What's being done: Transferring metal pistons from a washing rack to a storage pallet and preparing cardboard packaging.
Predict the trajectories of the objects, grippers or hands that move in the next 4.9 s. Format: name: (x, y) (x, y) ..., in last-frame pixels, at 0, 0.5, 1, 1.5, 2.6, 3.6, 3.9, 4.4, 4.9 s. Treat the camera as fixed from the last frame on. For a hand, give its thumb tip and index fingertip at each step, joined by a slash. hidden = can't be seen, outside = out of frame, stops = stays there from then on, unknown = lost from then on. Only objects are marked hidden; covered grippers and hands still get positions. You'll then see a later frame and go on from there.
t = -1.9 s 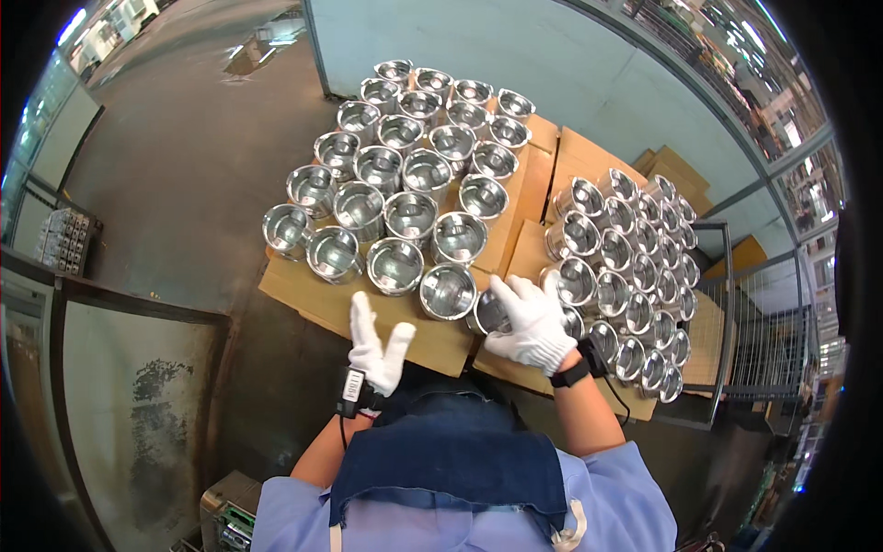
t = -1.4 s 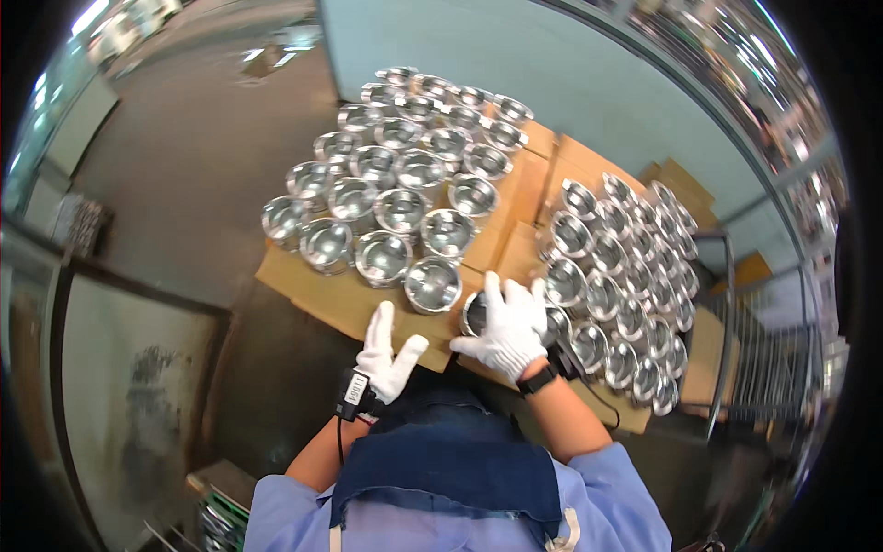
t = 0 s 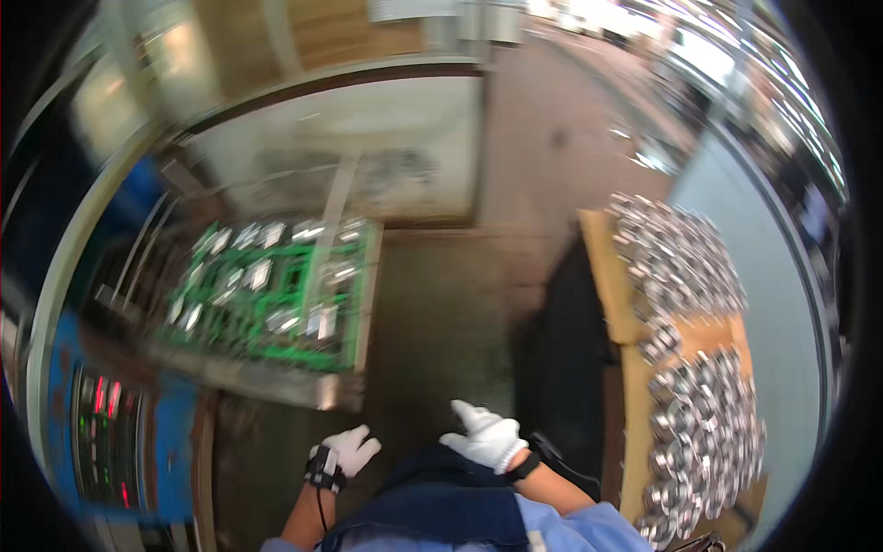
shiny metal piston: (284, 322) (284, 322) (284, 322) (284, 322) (327, 330) hidden hidden (258, 285) (258, 285)
left hand: (375, 443)/(362, 441) (238, 416)/(230, 410) (200, 312)/(192, 288) (256, 294)/(252, 300) (181, 310)/(191, 297) (125, 405)/(130, 397) (124, 409)/(130, 404) (119, 406)/(118, 412) (157, 319)/(153, 308)
right hand: (446, 437)/(457, 404) (355, 360)/(369, 314) (310, 358)/(316, 336) (216, 337)/(253, 298) (331, 312)/(343, 310) unknown

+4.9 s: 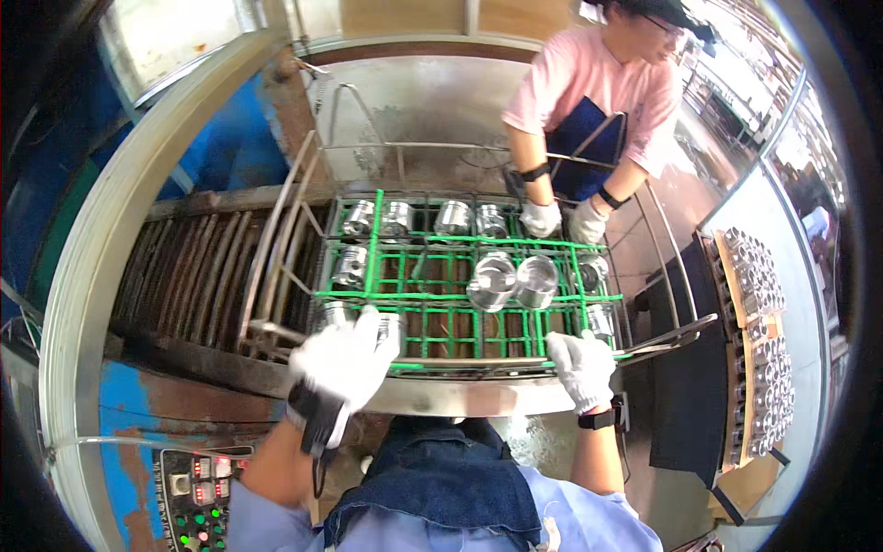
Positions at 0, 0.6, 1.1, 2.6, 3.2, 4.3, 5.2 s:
shiny metal piston: (493, 282) (493, 282) (493, 282) (460, 299) (562, 268) (758, 323) (739, 328)
shiny metal piston: (535, 282) (535, 282) (535, 282) (581, 278) (707, 507) hidden (777, 370)
shiny metal piston: (388, 333) (409, 306) (424, 288) (422, 266) (515, 177) (743, 328) (728, 330)
shiny metal piston: (596, 322) (596, 322) hidden (535, 278) (689, 493) (790, 461) (777, 389)
left hand: (384, 351)/(363, 330) (385, 341)/(379, 325) (423, 282)/(427, 267) (457, 280)/(449, 274) (618, 293)/(612, 288) (759, 329)/(756, 327) (747, 345)/(750, 328)
right hand: (548, 341)/(551, 344) (558, 322)/(565, 304) (573, 327)/(576, 327) (554, 282)/(558, 272) (707, 495)/(709, 492) unknown

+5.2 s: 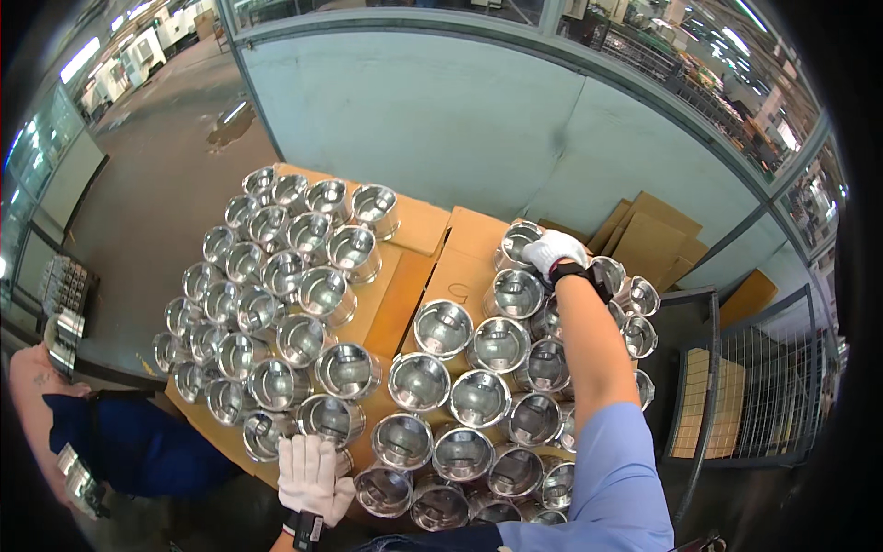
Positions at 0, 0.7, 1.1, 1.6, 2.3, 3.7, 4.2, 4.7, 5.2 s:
plain cardboard sheet: (646, 253) (646, 253) (646, 253) (646, 253) (646, 253) (646, 253) (646, 253) (655, 280) (666, 276)
left hand: (348, 484)/(324, 445) (345, 476)/(327, 440) outside outside/(639, 524) (636, 538)/(630, 508) (688, 362)/(675, 349) (693, 273)/(677, 265) (668, 259)/(657, 270) (671, 275)/(663, 282)
right hand: (532, 251)/(540, 251) (685, 399)/(696, 365) (704, 543)/(717, 523) outside/(676, 539) (687, 477)/(686, 469) (695, 253)/(702, 253) (683, 249)/(684, 248) (708, 285)/(700, 283) (667, 252)/(662, 244)

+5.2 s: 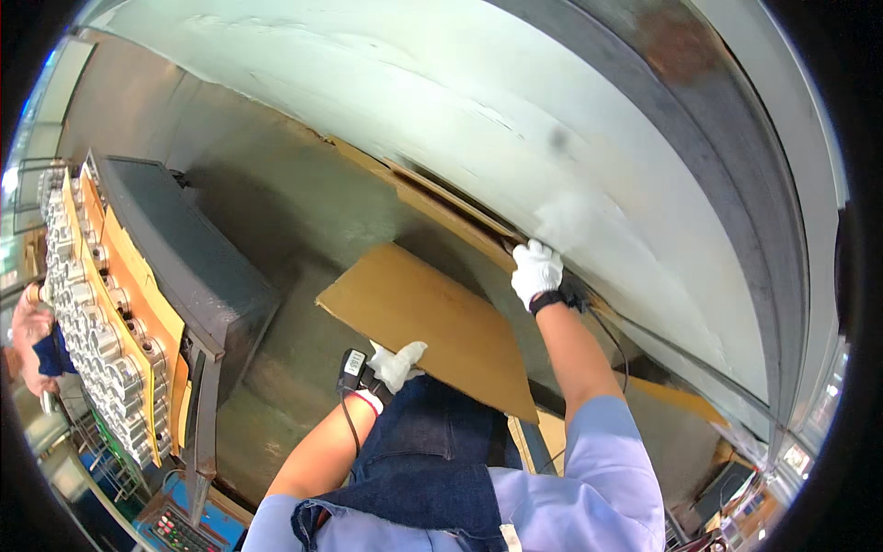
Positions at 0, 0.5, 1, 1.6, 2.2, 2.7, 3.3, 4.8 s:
plain cardboard sheet: (435, 328) (444, 323) (424, 248) stops
MAHLE cardboard box: (462, 218) (402, 214) hidden (37, 158) hidden hidden (84, 329) (79, 328)
left hand: (418, 342)/(416, 335) (446, 335)/(425, 317) (321, 336)/(314, 312) (173, 388)/(166, 353) (145, 353)/(159, 351) (113, 383)/(131, 392) (114, 371)/(128, 402) (104, 346)/(110, 365)
right hand: (519, 275)/(525, 253) (477, 263)/(486, 243) unknown

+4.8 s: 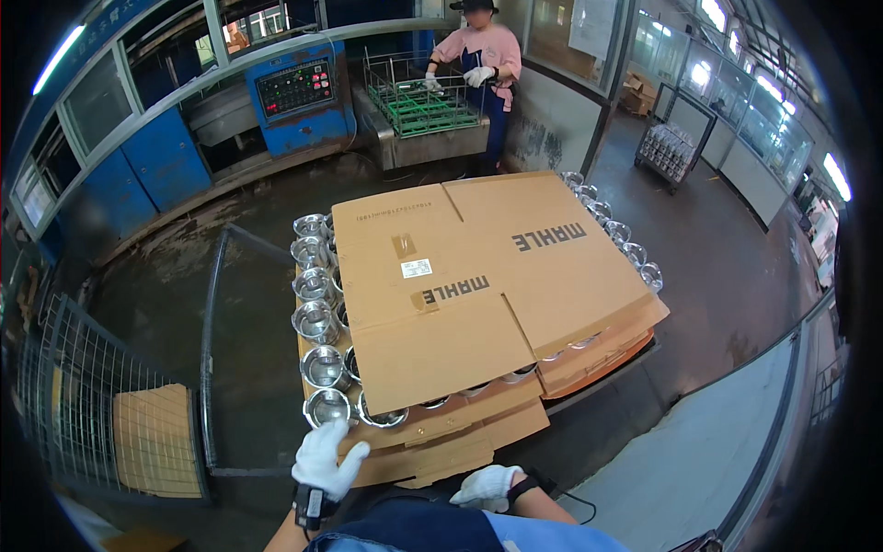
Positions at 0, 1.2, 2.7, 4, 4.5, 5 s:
MAHLE cardboard box: (483, 273) (483, 273) (483, 273) (488, 272) (515, 295) (512, 307)
left hand: (367, 447)/(350, 427) (206, 499)/(206, 497) (218, 263)/(227, 257) (276, 183)/(292, 171) (309, 167)/(324, 160) (371, 167)/(390, 163)
right hand: (452, 498)/(477, 503) (228, 402)/(253, 377) (267, 360)/(279, 381) (327, 205)/(351, 224) (370, 221)/(387, 244) (381, 226)/(388, 242)

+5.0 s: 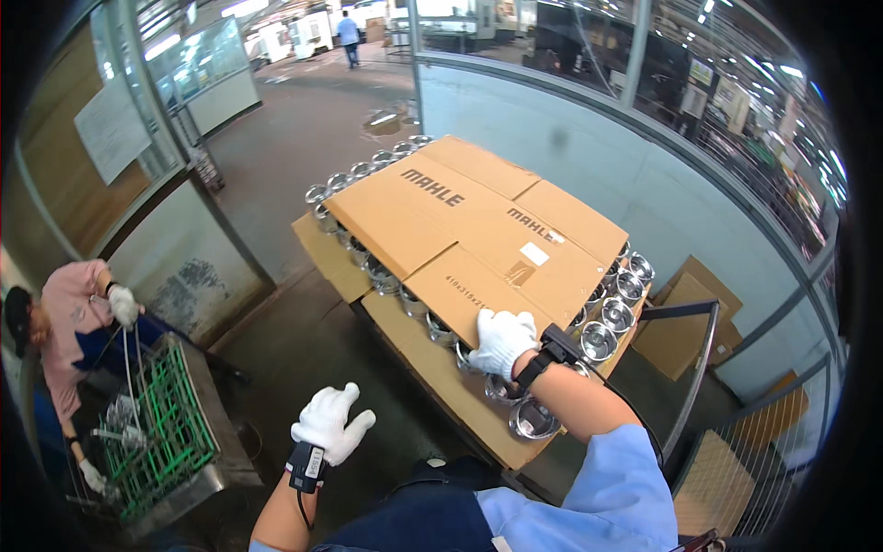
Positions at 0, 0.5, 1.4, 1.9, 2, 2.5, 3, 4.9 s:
MAHLE cardboard box: (476, 232) (481, 246) (482, 250) (482, 235) (483, 236) (488, 228) (492, 222) (343, 524)
left hand: (370, 418)/(352, 391) (391, 282)/(407, 248) (421, 319)/(446, 276) (422, 293)/(442, 264) (423, 291)/(442, 263) (443, 268)/(457, 255) (488, 244)/(501, 231) unknown
right hand: (473, 350)/(489, 332) (472, 355)/(499, 317) (501, 383)/(552, 349) (512, 362)/(541, 324) (509, 362)/(545, 323) (539, 340)/(570, 326) (566, 331)/(571, 321) outside

